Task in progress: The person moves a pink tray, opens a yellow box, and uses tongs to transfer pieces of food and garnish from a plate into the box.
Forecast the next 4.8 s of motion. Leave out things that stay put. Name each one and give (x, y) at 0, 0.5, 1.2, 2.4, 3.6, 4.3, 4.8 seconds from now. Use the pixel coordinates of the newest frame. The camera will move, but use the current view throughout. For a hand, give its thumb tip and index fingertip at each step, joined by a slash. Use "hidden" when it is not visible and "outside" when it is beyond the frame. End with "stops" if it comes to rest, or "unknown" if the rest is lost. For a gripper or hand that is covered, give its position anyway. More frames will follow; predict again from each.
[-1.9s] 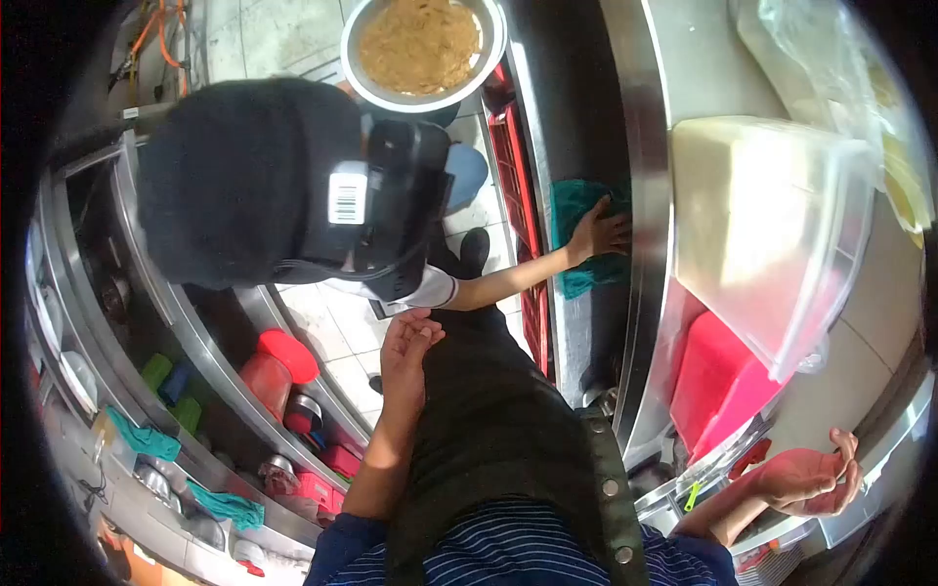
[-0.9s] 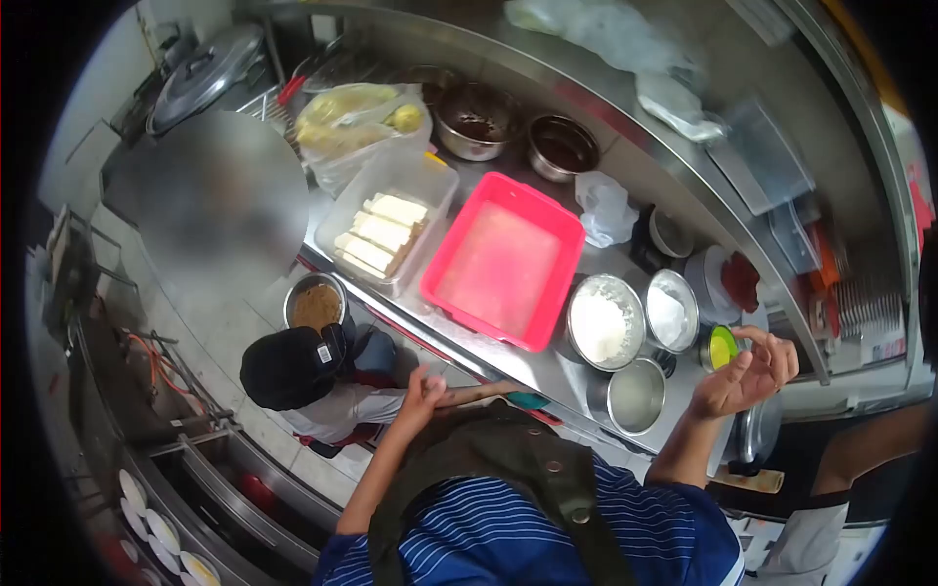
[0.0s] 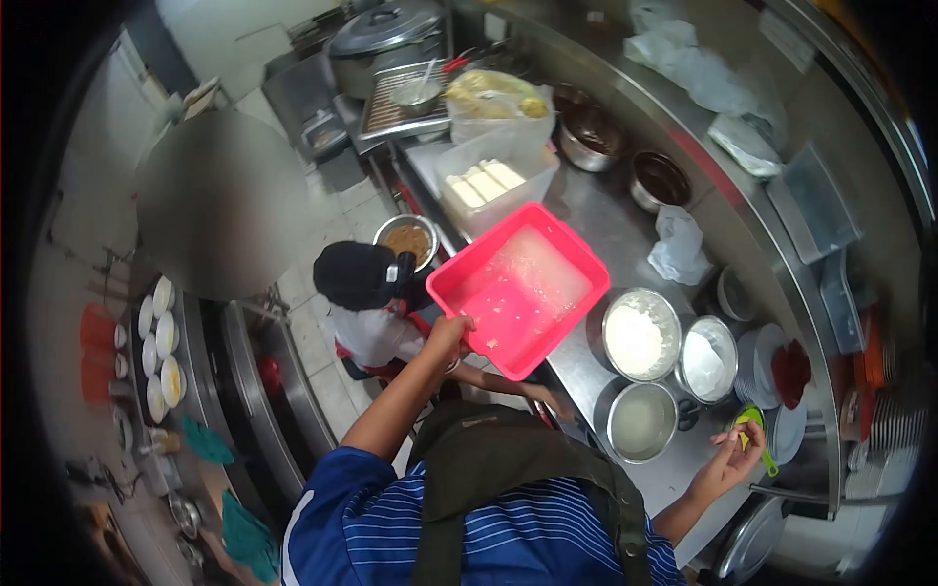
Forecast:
pink plastic tray: (519, 290) (436, 367) (442, 420) (431, 419) (695, 494) (703, 502) (699, 494)
left hand: (472, 322)/(474, 321) (378, 402)/(382, 393) (399, 455)/(400, 448) (394, 456)/(396, 457) (680, 480)/(684, 473) (715, 485)/(714, 467) (571, 466)/(582, 460)
right hand: (735, 433)/(751, 420) (677, 377)/(690, 358) (648, 365)/(656, 346) (643, 377)/(650, 359) (742, 559)/(741, 542) (738, 555)/(739, 554) (676, 311)/(677, 290)

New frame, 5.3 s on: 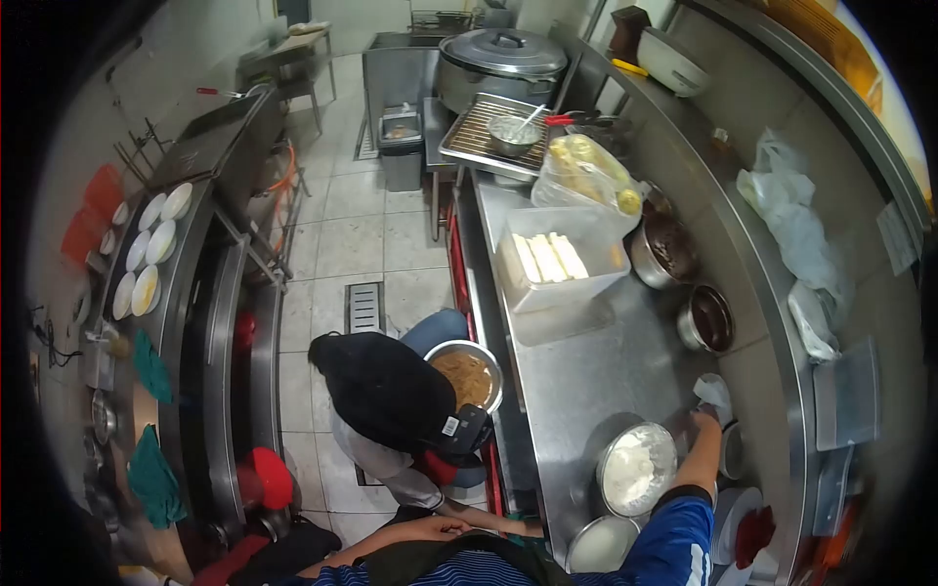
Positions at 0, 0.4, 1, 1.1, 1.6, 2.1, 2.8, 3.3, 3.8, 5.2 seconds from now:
metal tongs: hidden hidden hidden hidden hidden hidden (558, 96) (591, 137) (581, 123) (585, 156)
left hand: (460, 537)/(472, 533) (480, 549)/(490, 547) (299, 508)/(292, 492) (251, 486)/(245, 469) (186, 361)/(195, 354) (241, 211)/(257, 197) (417, 94)/(424, 97) (450, 99)/(457, 102) (449, 87)/(455, 91) (459, 72)/(469, 72)
right hand: (698, 403)/(706, 400) (670, 419)/(674, 401) outside outside (166, 299)/(153, 270) (388, 120)/(395, 123) (524, 122)/(537, 126) (586, 133)/(605, 135) (587, 117)/(597, 125) (559, 121)/(583, 129)

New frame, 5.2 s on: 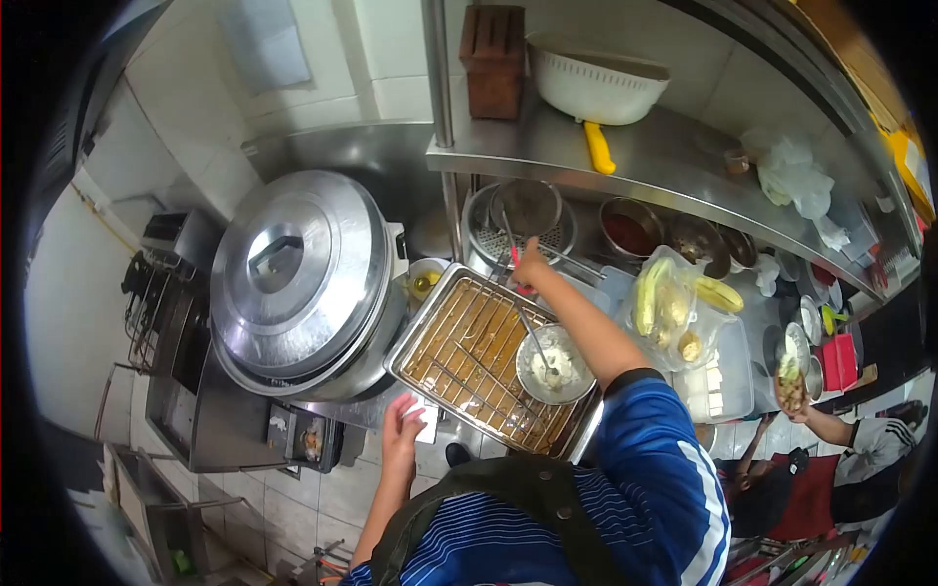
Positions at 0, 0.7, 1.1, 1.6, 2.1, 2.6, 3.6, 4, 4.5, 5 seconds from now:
red-handled mesh strainer: (525, 223) (565, 235) (543, 230) hidden hidden hidden hidden hidden hidden hidden
left hand: (415, 420)/(403, 395) (491, 289)/(492, 298) (492, 297)/(490, 289) (497, 354)/(487, 326) (515, 568)/(534, 569) outside (620, 528)/(617, 528) (609, 533)/(605, 531) (615, 535)/(611, 536) (617, 532)/(611, 532)
right hand: (511, 273)/(533, 244) (548, 280)/(559, 256) (504, 275)/(517, 264) (598, 408)/(611, 396) (504, 576)/(495, 571) outside outside outside outside outside

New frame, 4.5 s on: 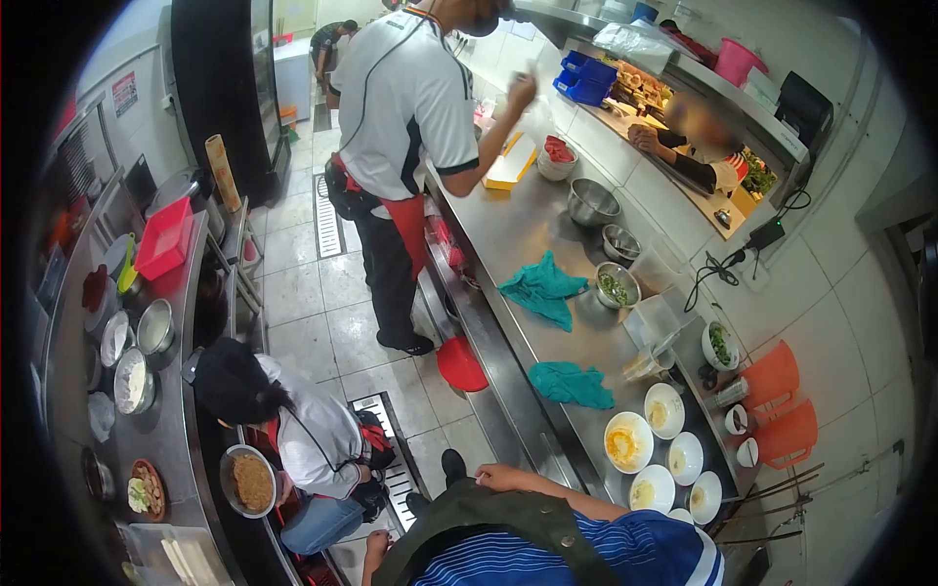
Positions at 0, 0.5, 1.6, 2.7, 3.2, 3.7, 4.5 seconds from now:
left hand: (389, 528)/(392, 531) (382, 536)/(385, 541) (380, 528)/(377, 527) (309, 515)/(307, 511) (210, 521)/(201, 510) (385, 427)/(385, 414) (425, 412)/(417, 402)
right hand: (477, 480)/(476, 474) (471, 478)/(468, 476) (472, 506)/(461, 497) unknown

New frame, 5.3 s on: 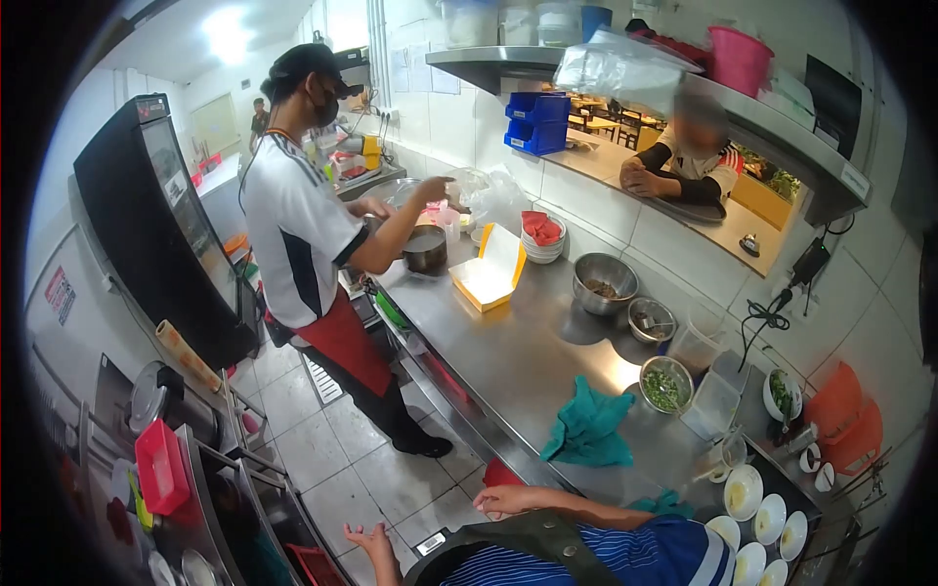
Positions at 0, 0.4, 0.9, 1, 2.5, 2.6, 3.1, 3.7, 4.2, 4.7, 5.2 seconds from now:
left hand: (380, 527)/(343, 524) (336, 488)/(305, 486) (291, 448)/(263, 453) (285, 467)/(258, 474) unknown
right hand: (479, 509)/(473, 507) (452, 487)/(447, 486) (394, 418)/(395, 421) (367, 426)/(368, 429) unknown

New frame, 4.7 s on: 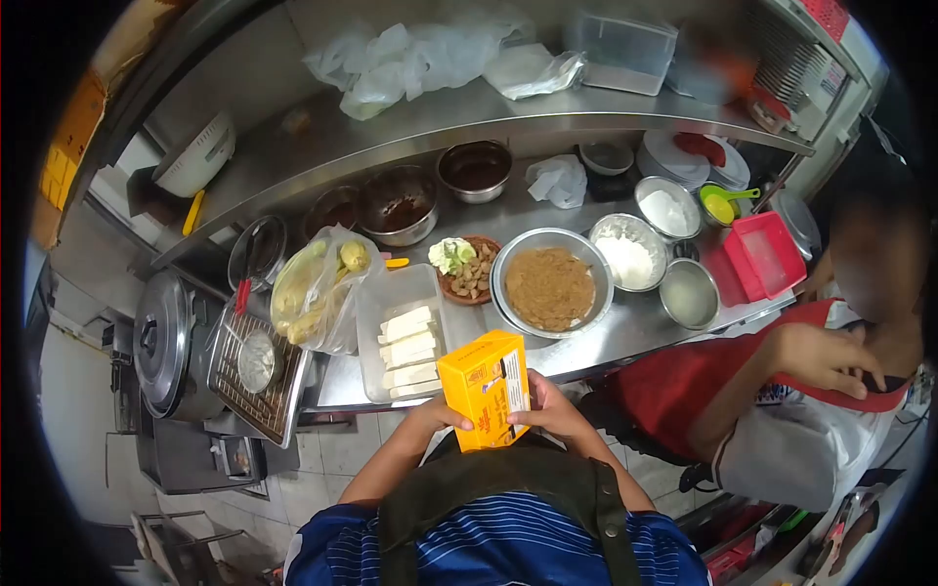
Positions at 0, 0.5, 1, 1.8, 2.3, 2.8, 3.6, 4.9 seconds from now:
yellow takeout box: (485, 388) (465, 365) (515, 355) (561, 372) (544, 376) (549, 359) (441, 335) (401, 299)
metal bowl of brown food: (551, 284) (551, 284) (551, 284) (551, 284) (551, 284) (551, 284) (551, 284) (543, 263)
left hand: (465, 422)/(495, 380) (467, 436)/(488, 389) (473, 418)/(490, 375) (480, 375)/(501, 346) (469, 359)/(490, 333) (485, 312)/(447, 266) (500, 319)/(507, 282) (387, 357)/(382, 354)
right hand: (510, 417)/(509, 376) (498, 413)/(488, 368) (510, 397)/(502, 346) (537, 394)/(539, 350) (528, 394)/(535, 354) (558, 411)/(558, 355) (510, 330)/(512, 321) (592, 282)/(573, 281)

